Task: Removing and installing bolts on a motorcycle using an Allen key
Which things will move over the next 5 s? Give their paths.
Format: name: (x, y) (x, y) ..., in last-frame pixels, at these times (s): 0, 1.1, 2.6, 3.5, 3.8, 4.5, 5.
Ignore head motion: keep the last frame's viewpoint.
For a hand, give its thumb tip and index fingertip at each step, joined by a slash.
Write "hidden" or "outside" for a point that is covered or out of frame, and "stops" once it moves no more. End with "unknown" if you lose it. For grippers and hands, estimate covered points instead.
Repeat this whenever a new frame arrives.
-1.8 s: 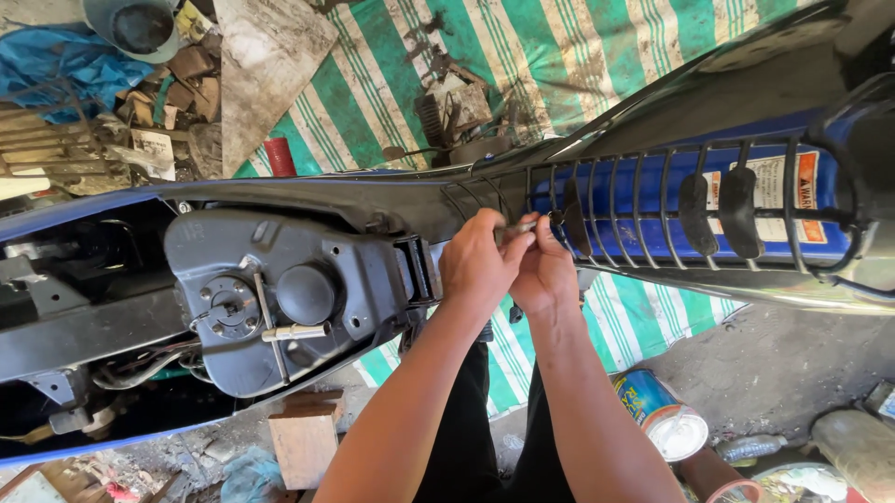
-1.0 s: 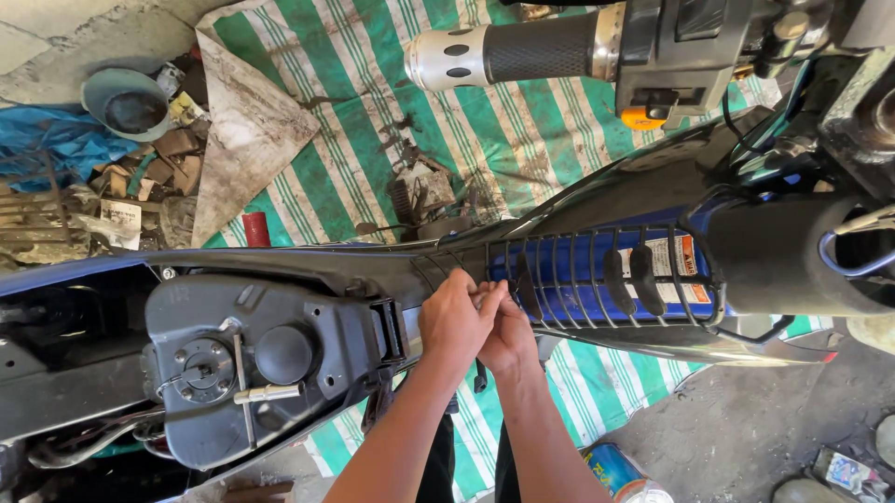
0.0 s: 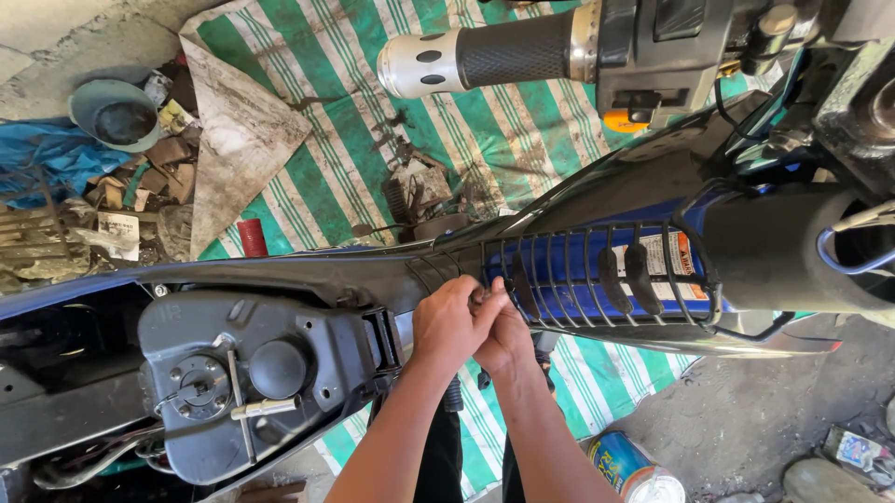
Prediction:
silver Allen key: (481, 295) hidden (479, 279) (475, 290) (479, 293) (496, 299) (492, 329)
left hand: (499, 294)/(476, 300) (490, 285)/(471, 300) (484, 290)/(466, 288) (461, 289)/(487, 273) (469, 297)/(491, 278) (498, 294)/(494, 293) (507, 299)/(504, 284)
right hand: (495, 277)/(483, 293) (499, 283)/(490, 293) (503, 285)/(490, 289) (504, 285)/(491, 286) (497, 294)/(489, 291) (506, 284)/(504, 303) (499, 316)/(506, 338)

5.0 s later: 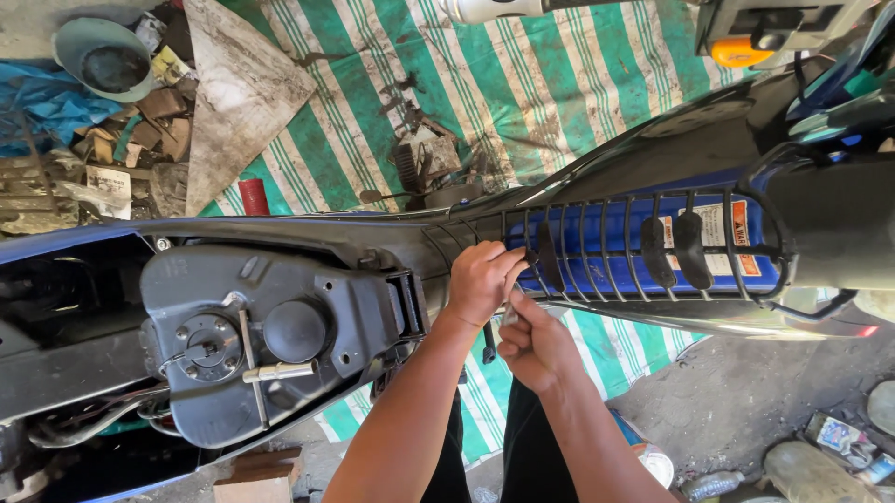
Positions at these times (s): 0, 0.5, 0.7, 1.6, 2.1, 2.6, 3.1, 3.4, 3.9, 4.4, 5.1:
silver Allen key: (509, 302) (533, 375) (542, 358) (572, 403) (584, 421) (552, 453) (602, 468) (599, 467) (584, 457) hidden hidden
blue-headed bolt: hidden (495, 303) (494, 336) hidden hidden hidden hidden hidden hidden hidden hidden
blue paint can with white lid: (643, 450) (643, 450) (643, 450) (643, 450) (643, 453) (643, 455) (639, 468) (609, 474) (536, 434) (539, 464) (539, 464)
left hand: (528, 272)/(523, 256) (493, 308)/(502, 301) (512, 339)/(517, 329) (535, 390)/(545, 391) (589, 419)/(591, 418) (560, 447)/(556, 448) (610, 463)/(605, 462) (605, 461)/(601, 462) (591, 449)/(586, 446) (583, 399)/(580, 398) (565, 388)/(568, 390)
right hand: (517, 289)/(524, 312) (541, 350)/(536, 361) (541, 359)/(532, 364) (574, 414)/(566, 412) (597, 429)/(594, 421) (627, 451)/(624, 446) (609, 481)/(607, 479) outside/(577, 484) outside (603, 386)/(591, 382) (527, 421)/(522, 420)

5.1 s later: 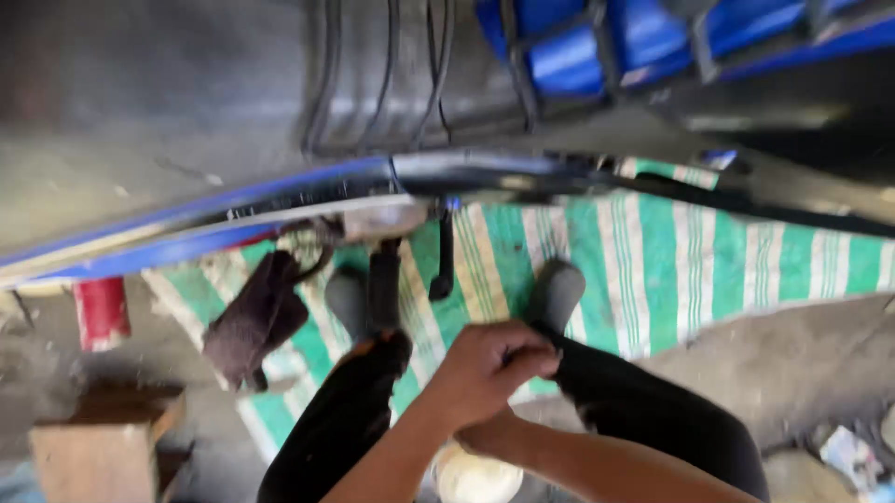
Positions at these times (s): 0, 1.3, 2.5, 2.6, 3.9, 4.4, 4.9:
silver Allen key: hidden (629, 265) (638, 169) (645, 172) hidden hidden hidden
blue-headed bolt: hidden (563, 330) (569, 247) (576, 252) hidden hidden hidden
left hand: (551, 358)/(556, 362) (640, 317)/(650, 289) (657, 207)/(679, 190) (664, 212)/(690, 193) (761, 166)/(743, 154) (722, 169)/(701, 185) (728, 159)/(701, 163)
right hand: (478, 399)/(471, 396) (629, 244)/(620, 241) (653, 153)/(615, 155) (657, 153)/(620, 155) (677, 149)/(647, 208) (657, 134)/(642, 175) (680, 136)/(654, 191)

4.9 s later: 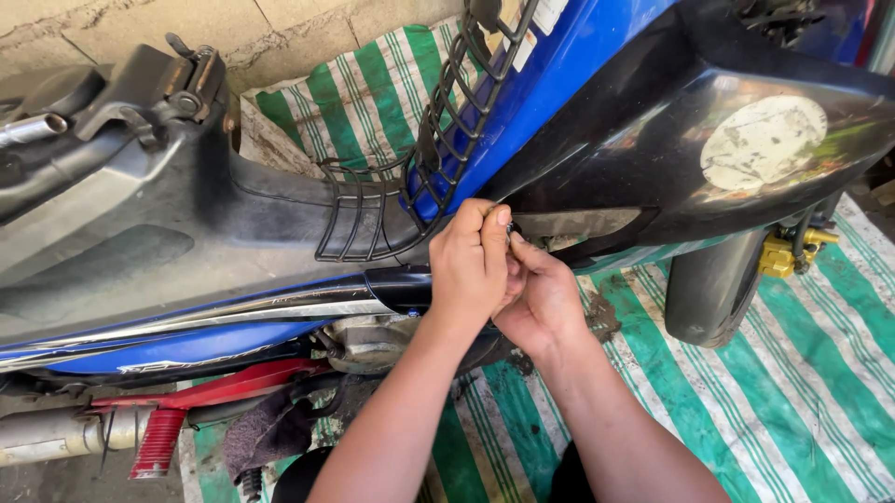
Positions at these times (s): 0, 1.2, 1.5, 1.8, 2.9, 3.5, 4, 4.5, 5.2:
silver Allen key: hidden hidden (496, 236) (497, 238) (409, 345) (436, 305) (552, 270) (543, 254) (544, 255)
left hand: (500, 207)/(503, 219) (469, 215)/(492, 248) (478, 220)/(485, 256) (468, 232)/(481, 256) (381, 342)/(383, 359) (400, 312)/(409, 327) (536, 249)/(555, 254) (538, 238)/(551, 241) (538, 228)/(542, 240)
right hand: (513, 224)/(510, 254) (507, 223)/(507, 248) (513, 222)/(499, 250) (522, 217)/(508, 242) (433, 337)/(413, 354) (457, 300)/(441, 308) (553, 287)/(556, 270) (544, 272)/(543, 257) (546, 281)/(560, 244)

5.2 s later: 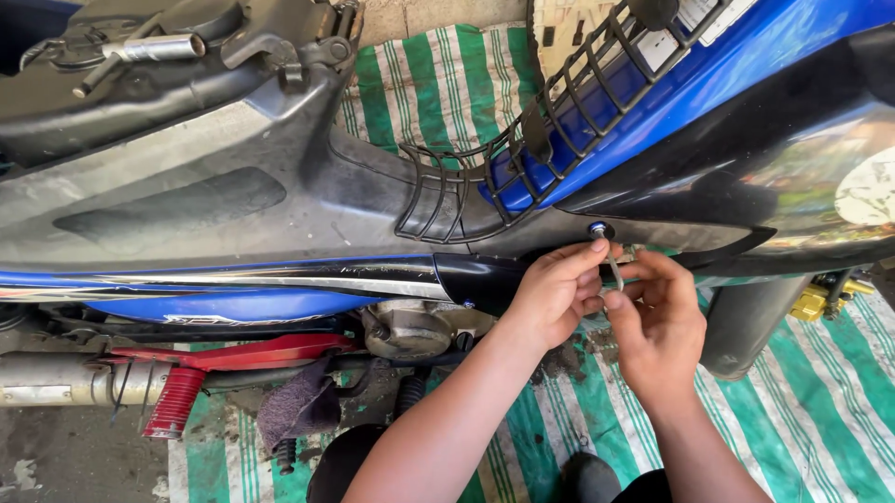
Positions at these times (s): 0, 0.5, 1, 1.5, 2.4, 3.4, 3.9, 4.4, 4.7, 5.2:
silver Allen key: (614, 265) (614, 269) (598, 277) (606, 269) (601, 266) (599, 264) (595, 275) (600, 273) (599, 271) (600, 265)
left hand: (609, 239)/(609, 251) (610, 244)/(614, 255) (605, 241)/(612, 252) (599, 240)/(607, 252) (604, 243)/(606, 261) (592, 242)/(604, 257) (589, 242)/(602, 254) (600, 245)/(601, 255) (596, 242)/(613, 251) (593, 243)/(608, 251)
right hand: (615, 291)/(636, 256) (612, 283)/(641, 255) (594, 288)/(604, 268) (607, 284)/(628, 269) (603, 280)/(616, 275) (603, 280)/(610, 270) (608, 286)/(609, 270) (597, 283)/(608, 275) (601, 287)/(608, 277) (620, 284)/(614, 274)

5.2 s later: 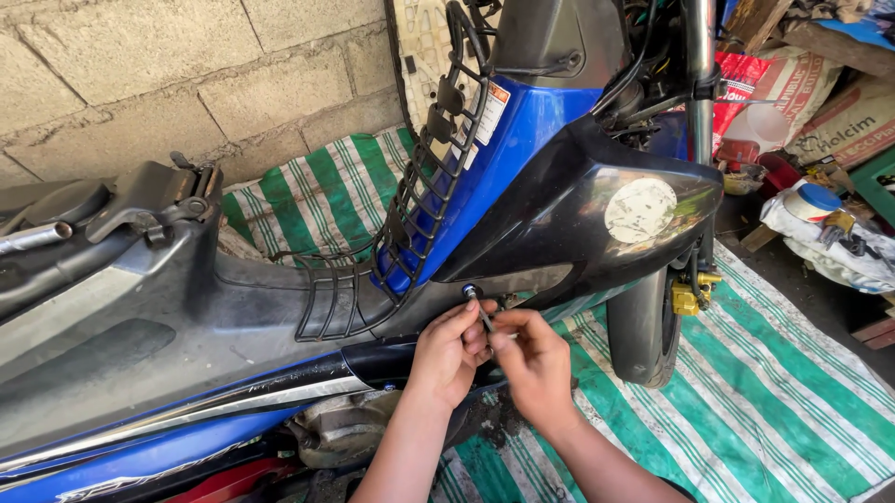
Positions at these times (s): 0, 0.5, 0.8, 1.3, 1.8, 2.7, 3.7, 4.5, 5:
left hand: (476, 301)/(492, 304) (474, 299)/(489, 303) (476, 296)/(486, 309) (473, 299)/(490, 302) (477, 299)/(492, 304) (481, 296)/(487, 309) (479, 300)/(492, 304) (469, 302)/(470, 293) (478, 302)/(487, 311)
right hand: (498, 332)/(494, 324) (488, 335)/(504, 315) (488, 329)/(485, 326) (482, 332)/(490, 326) (484, 332)/(491, 325) (491, 330)/(490, 324) (487, 335)/(505, 309) (485, 327)/(490, 320) (516, 323)/(504, 319)

